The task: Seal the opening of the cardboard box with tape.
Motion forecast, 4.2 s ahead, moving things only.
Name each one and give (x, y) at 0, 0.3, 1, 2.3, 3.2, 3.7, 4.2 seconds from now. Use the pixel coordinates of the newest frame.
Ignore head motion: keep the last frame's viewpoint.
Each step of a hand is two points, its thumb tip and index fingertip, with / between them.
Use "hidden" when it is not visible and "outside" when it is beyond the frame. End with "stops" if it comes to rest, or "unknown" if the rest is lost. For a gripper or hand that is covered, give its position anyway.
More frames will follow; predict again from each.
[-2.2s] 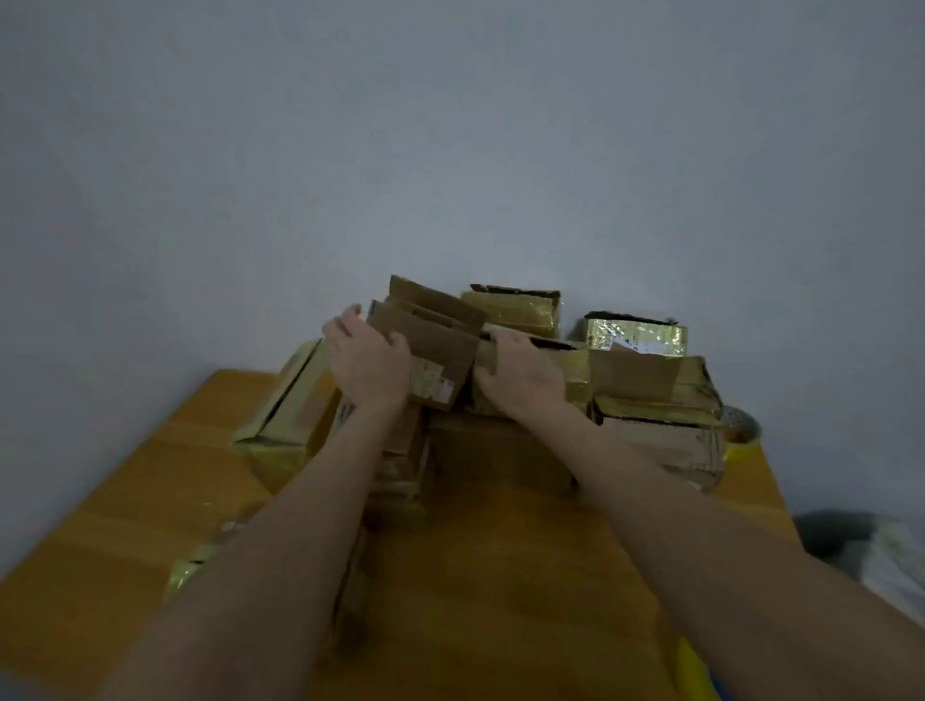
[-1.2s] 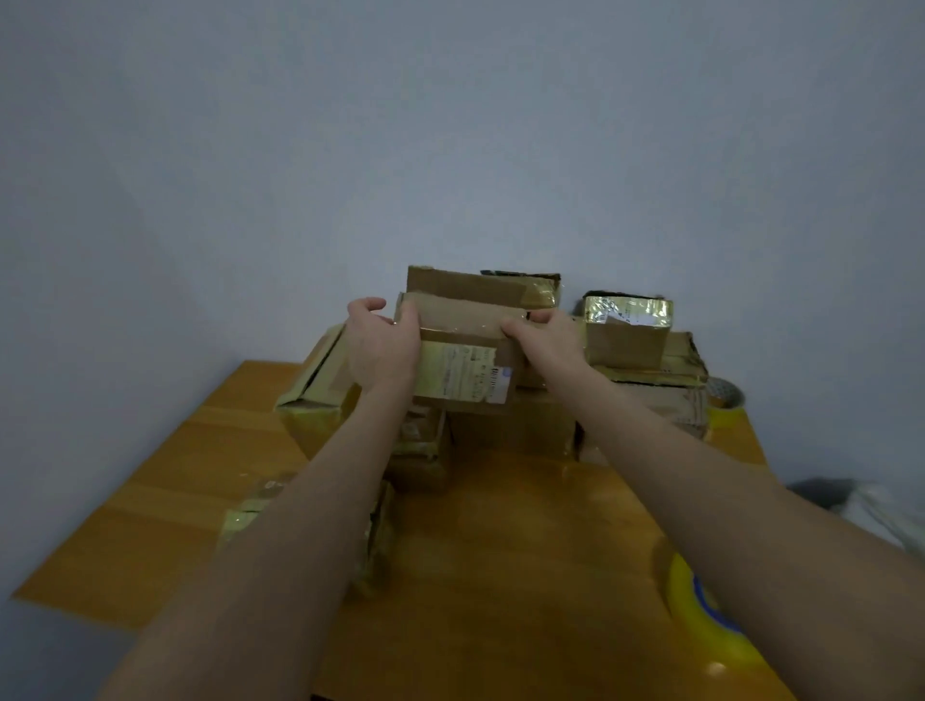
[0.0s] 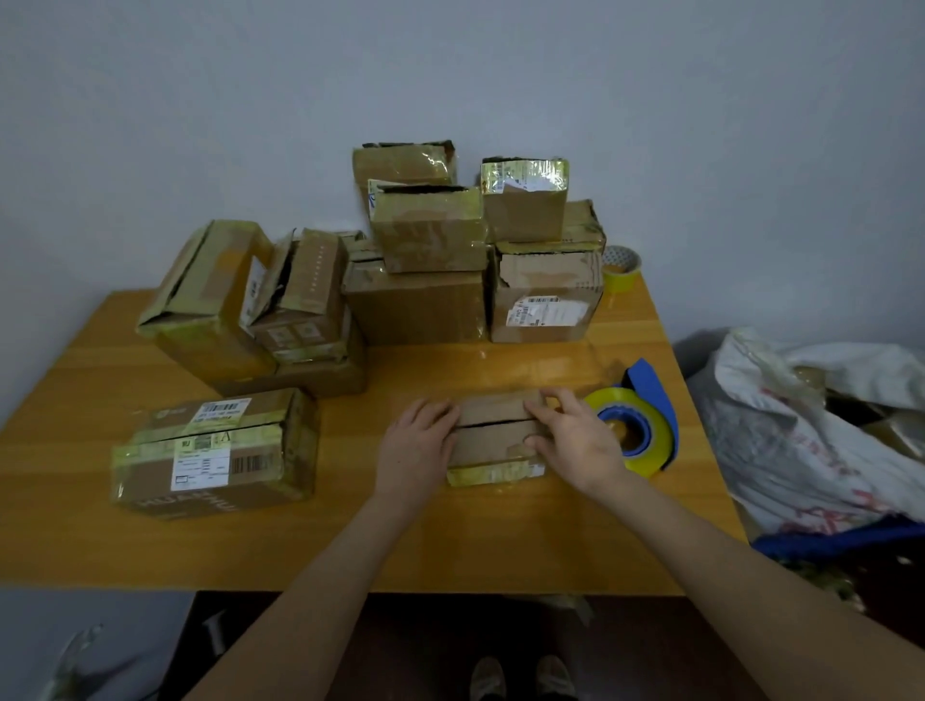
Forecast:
blue tape dispenser with yellow tape roll: (634, 423) (634, 423) (634, 423) (622, 389) (511, 369) (515, 384) (501, 384)
left hand: (453, 433)/(453, 411) (467, 438)/(454, 399) (485, 446)/(477, 406) (480, 454)/(473, 408) (476, 454)/(467, 405) (455, 383)/(466, 352) (420, 392)/(421, 399)
right hand: (528, 431)/(527, 392) (515, 437)/(524, 403) (512, 425)/(520, 398) (630, 393)/(649, 367) (526, 391)/(509, 336) (546, 408)/(515, 354) (517, 403)/(483, 352)

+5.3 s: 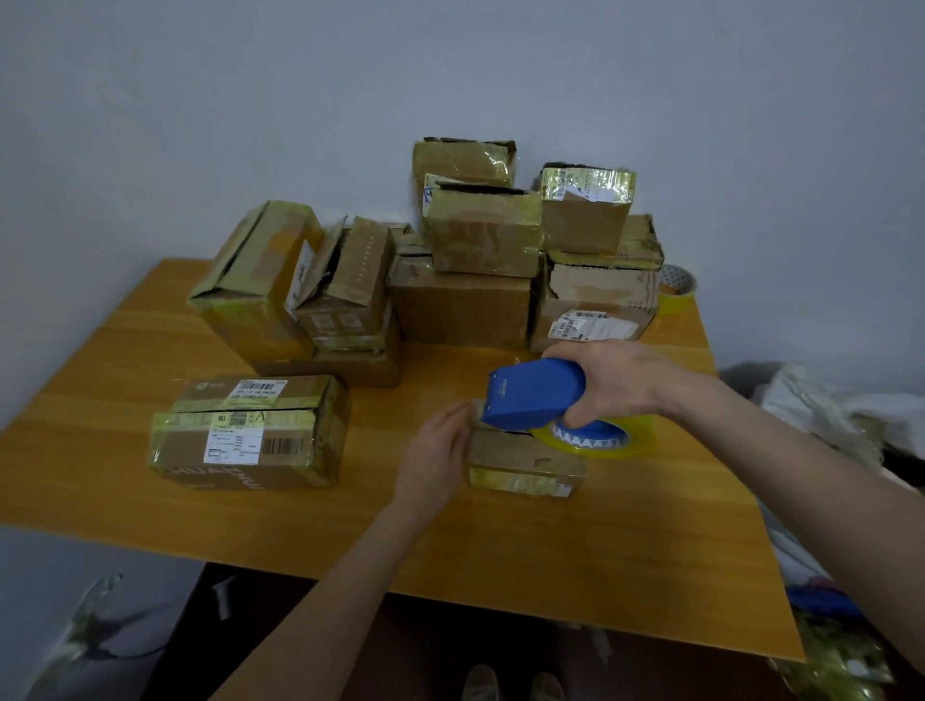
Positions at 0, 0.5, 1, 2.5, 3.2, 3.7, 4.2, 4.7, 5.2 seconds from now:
small brown cardboard box: (520, 457) (529, 460) (539, 459) (506, 433) (507, 428) (489, 423) stops
blue tape dispenser with yellow tape roll: (564, 409) (573, 410) (577, 410) (607, 423) (625, 447) (610, 433) (633, 455) (609, 449) (618, 457)
left hand: (465, 429)/(467, 399) (486, 436)/(491, 400) (526, 470)/(514, 405) (500, 464)/(496, 398) (544, 470)/(535, 402) (518, 459)/(513, 402) (535, 474)/(539, 407) (529, 472)/(542, 412) (541, 469)/(537, 414)
right hand: (557, 419)/(534, 366) (573, 425)/(542, 368) (567, 422)/(546, 367) (620, 446)/(588, 388) (627, 482)/(611, 416) (625, 470)/(603, 408) (648, 483)/(629, 427) (610, 470)/(596, 432) (597, 469)/(600, 438)

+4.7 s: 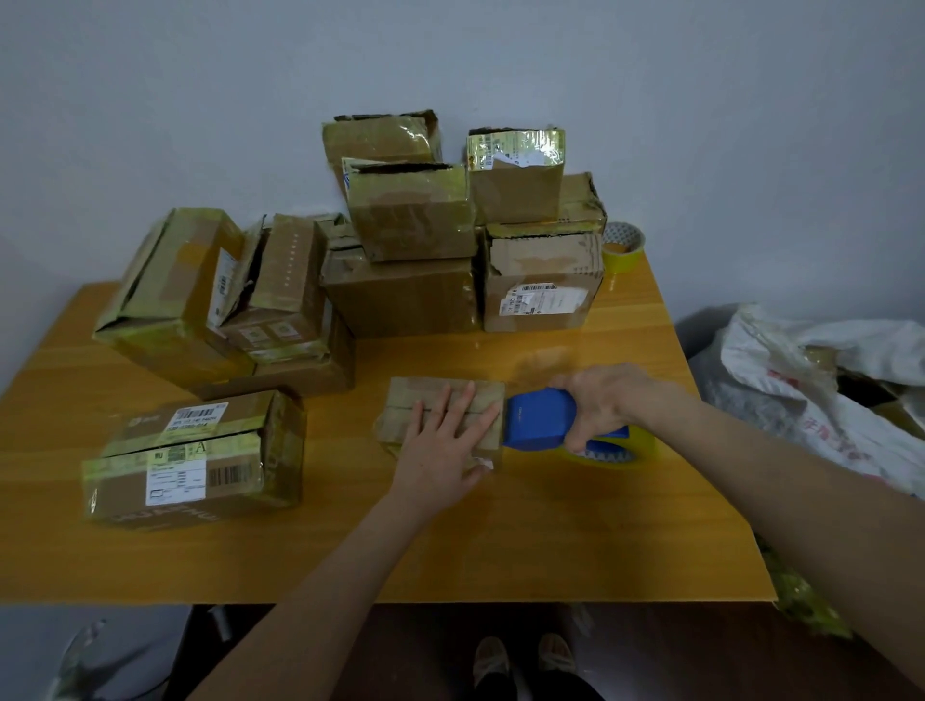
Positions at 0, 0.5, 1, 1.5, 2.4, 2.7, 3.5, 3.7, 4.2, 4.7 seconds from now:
small brown cardboard box: (441, 418) (437, 416) (435, 406) (460, 409) (451, 405) (448, 413) stops
blue tape dispenser with yellow tape roll: (568, 425) (579, 431) (573, 388) (561, 379) (550, 382) (543, 377) (529, 400) (529, 405) (529, 406) (543, 395)
left hand: (493, 460)/(496, 398) (502, 457)/(492, 400) (492, 434)/(476, 377) (464, 458)/(474, 386) (461, 444)/(468, 382) (436, 366)/(433, 355) (470, 408)/(470, 402) (468, 400)/(472, 392) (472, 397)/(474, 386) (475, 391)/(472, 385)
right hand: (571, 448)/(555, 409) (558, 448)/(560, 415) (556, 390)/(568, 354) (564, 400)/(552, 344) (556, 406)/(535, 341) (553, 398)/(522, 336) (543, 420)/(499, 357) (544, 425)/(499, 361) (545, 426)/(503, 362) (559, 409)/(523, 334)

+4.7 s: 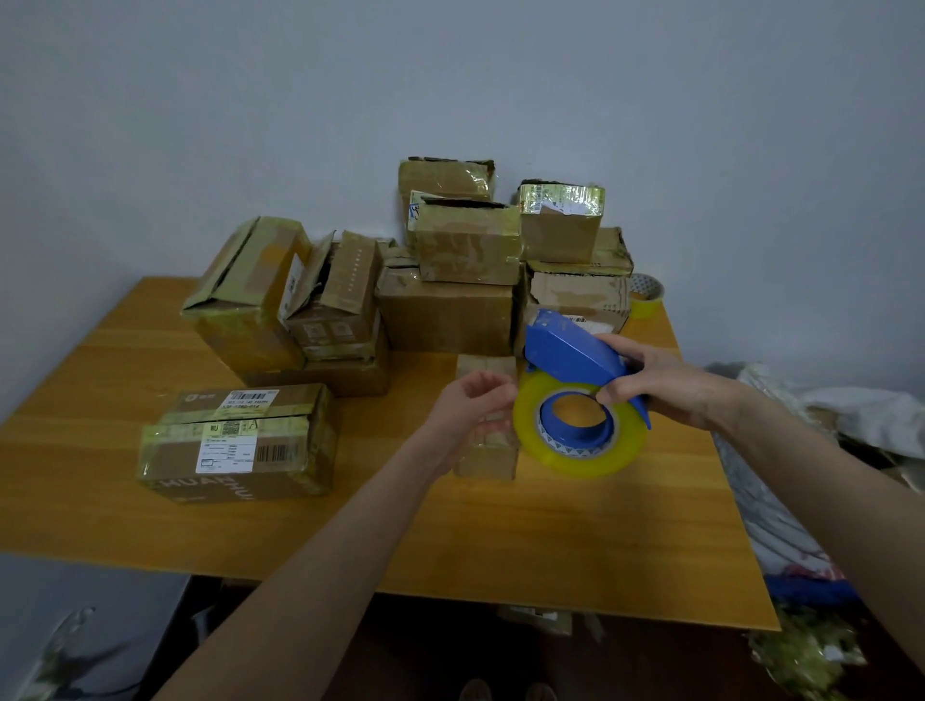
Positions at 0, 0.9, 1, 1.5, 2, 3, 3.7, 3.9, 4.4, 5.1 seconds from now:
blue tape dispenser with yellow tape roll: (581, 399) (583, 402) (586, 406) (582, 406) (601, 415) (557, 375) (565, 382) (573, 424) (587, 454) (583, 448)
left hand: (522, 390)/(516, 388) (506, 370)/(505, 368) (502, 365)/(502, 367) (519, 392)/(521, 405) (450, 396)/(456, 403) (462, 410)/(459, 418) (474, 387)/(490, 387) (480, 386)/(496, 391) (499, 392)/(521, 389) (484, 402)/(502, 384)
right hand: (599, 408)/(564, 348) (603, 400)/(561, 354) (606, 400)/(563, 357) (602, 416)/(559, 361) (610, 432)/(578, 378) (553, 400)/(560, 345) (547, 392)/(578, 355) (562, 414)/(584, 403) (600, 436)/(611, 445) (492, 390)/(498, 398)

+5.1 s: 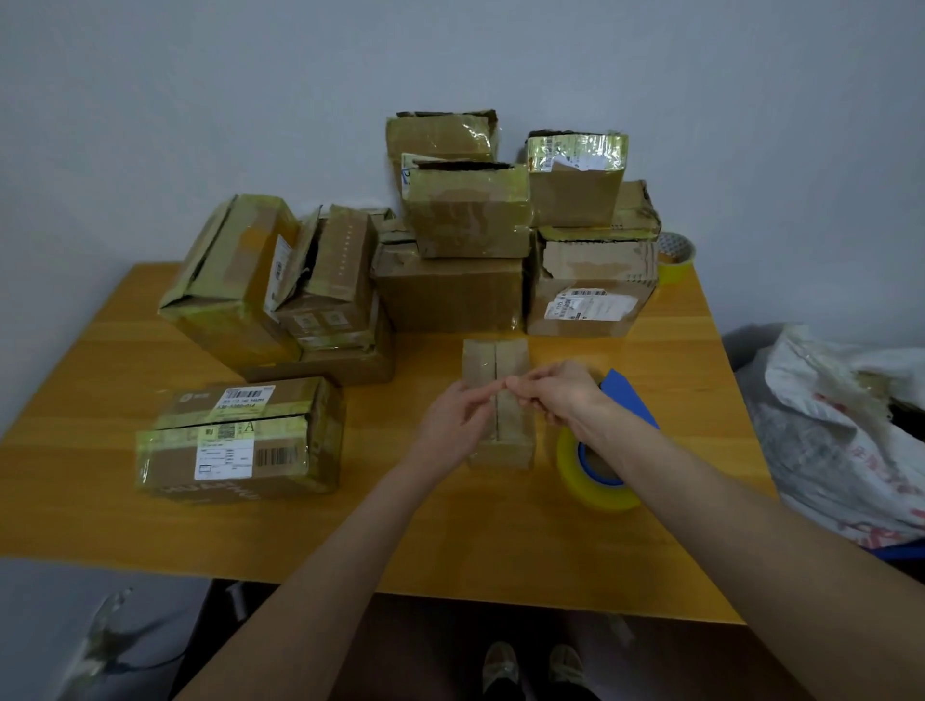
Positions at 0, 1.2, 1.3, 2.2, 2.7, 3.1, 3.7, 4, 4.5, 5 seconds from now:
blue tape dispenser with yellow tape roll: (607, 445) (611, 445) (611, 442) (596, 374) (597, 386) (599, 389) (582, 391) (568, 397) (565, 404) (611, 443)
left hand: (494, 396)/(513, 375) (517, 399)/(525, 375) (529, 400)/(539, 380) (548, 400)/(528, 340) (542, 364)/(546, 386) (525, 358)/(527, 359) (506, 377)/(512, 377) (486, 382)/(485, 380) (473, 379)/(474, 384) (432, 425)/(434, 433)
right hand: (503, 382)/(510, 390) (620, 453)/(644, 442) (621, 446)/(645, 430) (638, 408)/(586, 337) (649, 424)/(598, 354) (628, 426)/(597, 357) (603, 425)/(580, 361) (594, 419)/(563, 349) (589, 421)/(557, 353) (635, 462)/(594, 398)

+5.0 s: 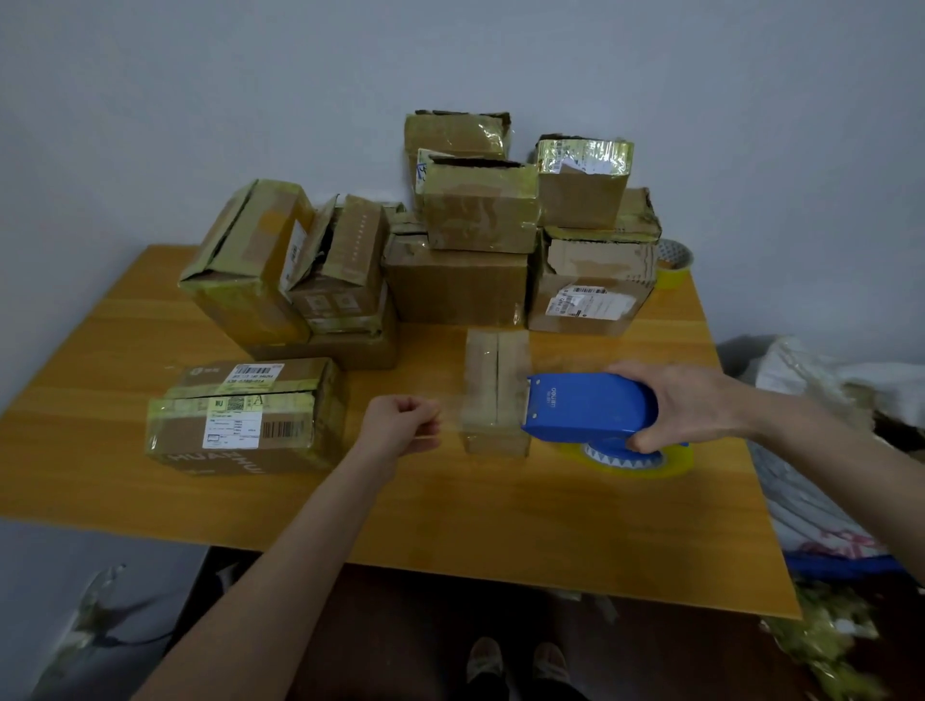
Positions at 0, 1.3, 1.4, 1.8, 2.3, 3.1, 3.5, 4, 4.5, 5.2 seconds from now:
blue tape dispenser with yellow tape roll: (604, 422) (586, 434) (588, 432) (609, 429) (611, 439) (619, 439) (602, 435) (626, 434) (624, 430) (622, 442)
left hand: (435, 406)/(436, 414) (493, 443)/(512, 392) (492, 450)/(511, 396) (488, 456)/(512, 396) (521, 439)/(517, 394) (517, 461)/(513, 388) (507, 466)/(515, 387) (509, 463)/(515, 385) (512, 457)/(515, 383) (478, 408)/(460, 381)
right hand: (626, 446)/(590, 386) (593, 468)/(576, 411) (590, 469)/(573, 403) (628, 464)/(590, 399) (615, 471)/(590, 405) (625, 460)/(594, 395) (592, 451)/(557, 403) (600, 438)/(585, 397) (630, 414)/(630, 420) (507, 411)/(520, 386)

